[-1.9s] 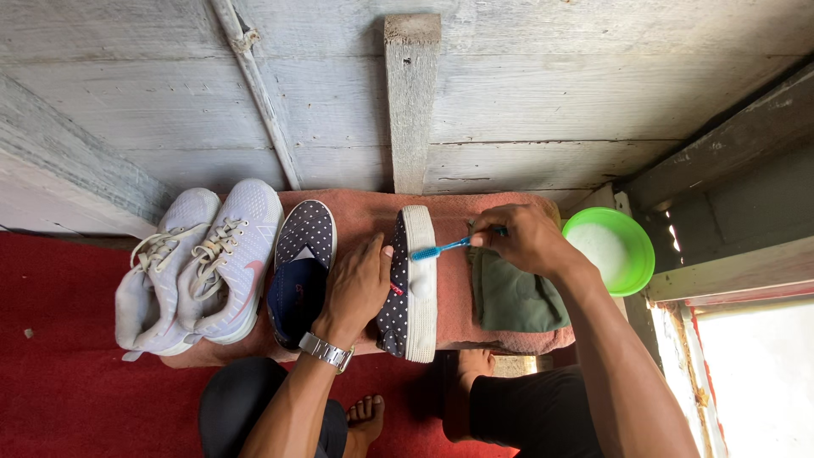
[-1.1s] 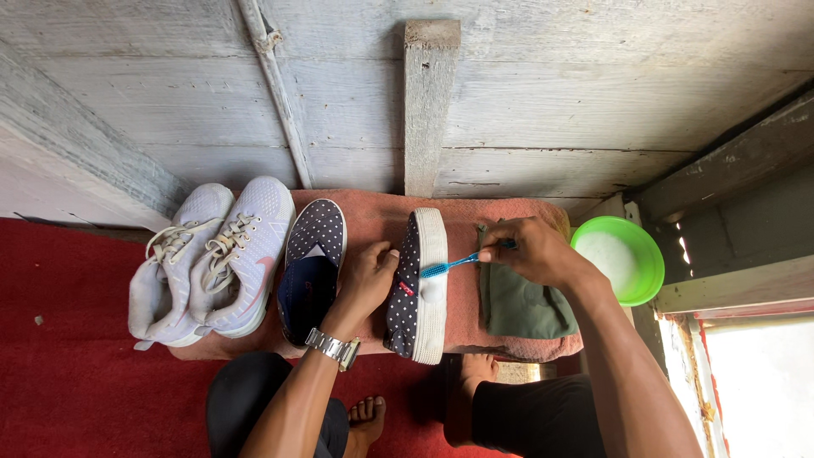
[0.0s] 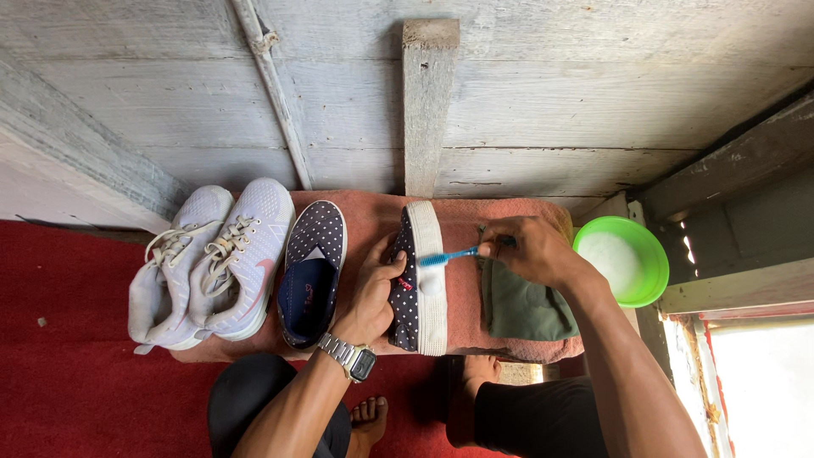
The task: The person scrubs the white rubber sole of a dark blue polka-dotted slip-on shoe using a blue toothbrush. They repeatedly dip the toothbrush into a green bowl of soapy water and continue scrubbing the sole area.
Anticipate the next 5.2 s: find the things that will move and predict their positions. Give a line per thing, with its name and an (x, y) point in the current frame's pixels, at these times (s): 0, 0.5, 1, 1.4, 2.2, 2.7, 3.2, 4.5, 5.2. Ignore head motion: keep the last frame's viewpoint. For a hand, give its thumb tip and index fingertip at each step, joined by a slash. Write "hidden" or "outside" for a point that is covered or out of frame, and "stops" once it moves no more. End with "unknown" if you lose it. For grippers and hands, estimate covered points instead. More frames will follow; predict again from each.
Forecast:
blue toothbrush: (464, 252) (463, 255) (463, 264) (458, 275) (460, 268) (462, 254) (458, 280) (465, 241) (462, 255)
right hand: (482, 249)/(484, 249) (479, 256)/(477, 257) (481, 260)/(479, 257) (473, 262)/(472, 266) (468, 260)/(476, 263) (471, 252)/(482, 253) (466, 275)/(473, 270) (474, 242)/(488, 241) (470, 265)/(478, 260)

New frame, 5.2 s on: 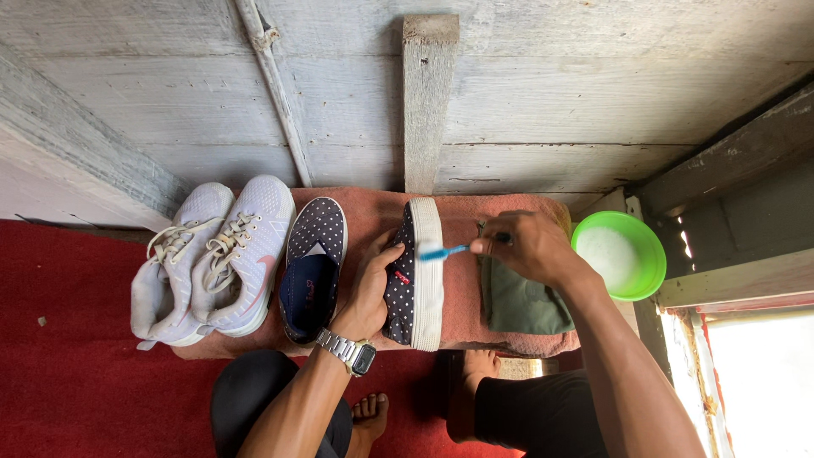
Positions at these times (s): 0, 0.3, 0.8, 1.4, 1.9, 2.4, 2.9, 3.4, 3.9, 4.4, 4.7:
blue toothbrush: (463, 248) (462, 260) (465, 235) (460, 225) (459, 247) (462, 194) (460, 202) (461, 225) (461, 231) (457, 265) (461, 263)
right hand: (470, 258)/(478, 253) (469, 263)/(476, 260) (475, 241)/(486, 238) (477, 231)/(481, 231) (477, 238)/(473, 242) (482, 196)/(480, 193) (482, 202)/(481, 203) (478, 220)/(477, 219) (479, 227)/(478, 226) (475, 271)/(473, 266) (476, 260)/(476, 252)

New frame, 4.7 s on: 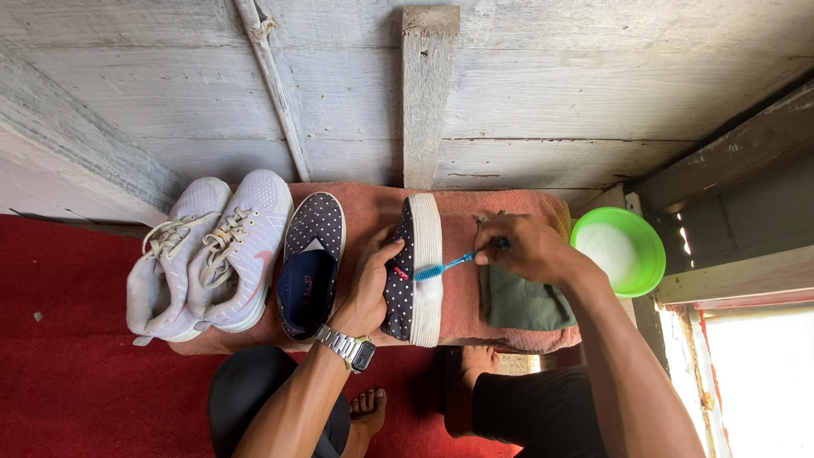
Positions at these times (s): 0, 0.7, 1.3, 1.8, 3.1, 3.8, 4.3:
blue toothbrush: (460, 260) (464, 248) (458, 230) (458, 221) (461, 205) stops
right hand: (475, 256)/(475, 248) (477, 246)/(478, 242) (475, 222)/(476, 221) (475, 221)/(473, 220) (485, 204)/(480, 203) (491, 213)/(487, 225) (490, 219)/(482, 231)

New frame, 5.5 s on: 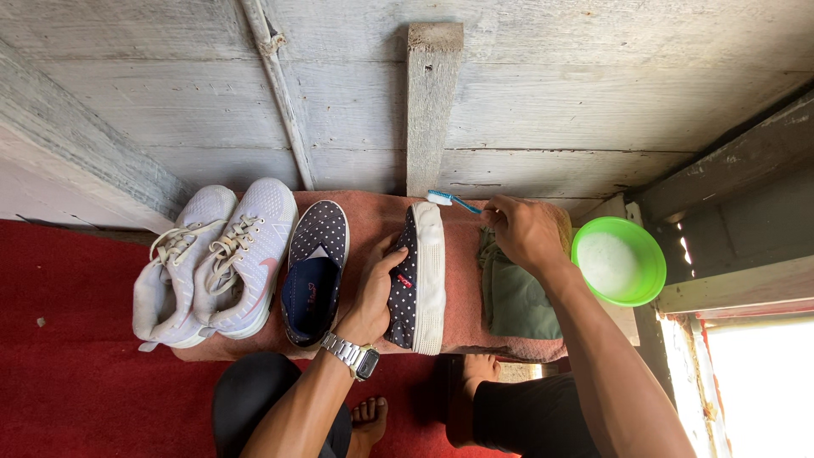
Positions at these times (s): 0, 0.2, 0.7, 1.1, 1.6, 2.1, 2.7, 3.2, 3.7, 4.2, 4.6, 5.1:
blue toothbrush: (467, 207) (467, 212) (465, 208) (464, 215) (460, 230) (464, 225) (465, 234) (460, 256) (465, 238) (459, 264) (462, 245) (462, 264)
right hand: (494, 211)/(488, 215) (500, 216)/(495, 224) (489, 215)/(488, 219) (483, 211)/(482, 213) (471, 221)/(480, 229) (477, 219)/(485, 222) (481, 229)/(482, 232) (471, 257)/(476, 256) (480, 236)/(487, 234) (469, 261)/(472, 258) (476, 249)/(480, 246) (473, 253)/(478, 251)

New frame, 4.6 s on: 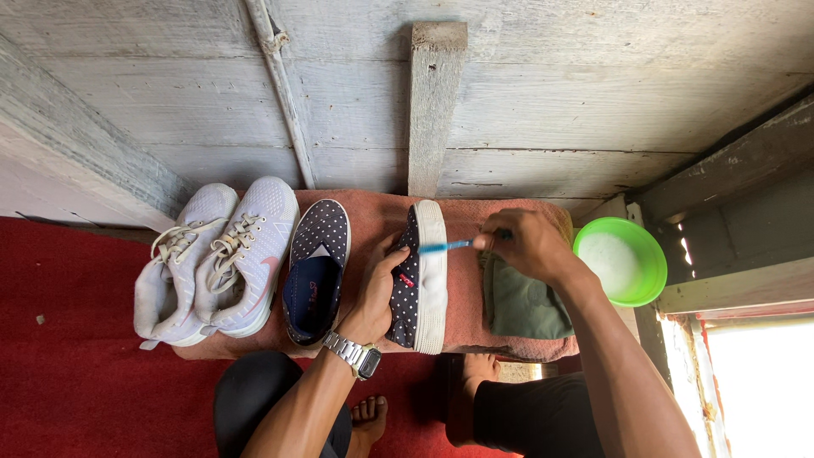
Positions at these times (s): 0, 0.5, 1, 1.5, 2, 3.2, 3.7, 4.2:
blue toothbrush: (463, 244) (463, 263) (465, 217) (474, 201) (461, 197) (463, 227) (479, 210) (457, 281)
right hand: (477, 248)/(481, 246) (474, 253)/(479, 250) (477, 215)/(489, 219) (490, 204)/(495, 214) (481, 197)/(477, 197) (487, 221)/(483, 228) (505, 214)/(496, 217) (462, 275)/(473, 257)

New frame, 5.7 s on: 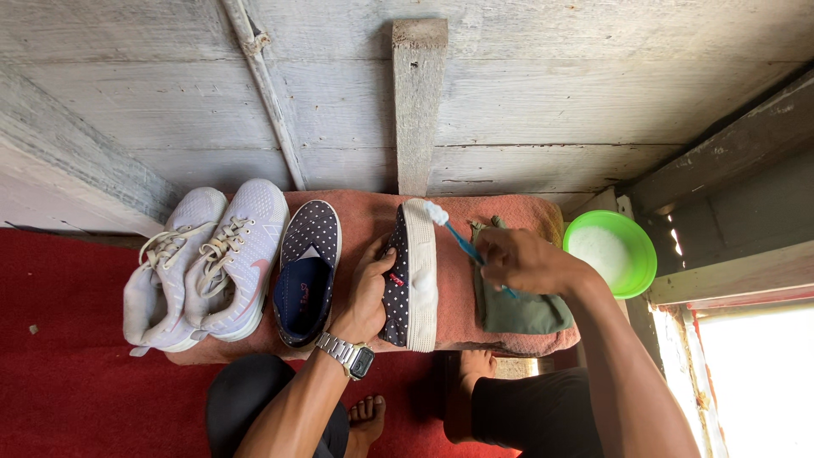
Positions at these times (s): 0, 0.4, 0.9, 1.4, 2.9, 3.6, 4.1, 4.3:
blue toothbrush: (468, 249) (467, 204) (449, 207) (451, 219) (460, 223) (463, 226) (449, 208) (453, 210)
right hand: (485, 280)/(483, 274) (486, 232)/(488, 224) (469, 197)/(481, 209) (472, 213)/(470, 215) (490, 228)/(490, 246) (497, 252)/(487, 266) (471, 200)/(480, 213) (462, 201)/(478, 215)

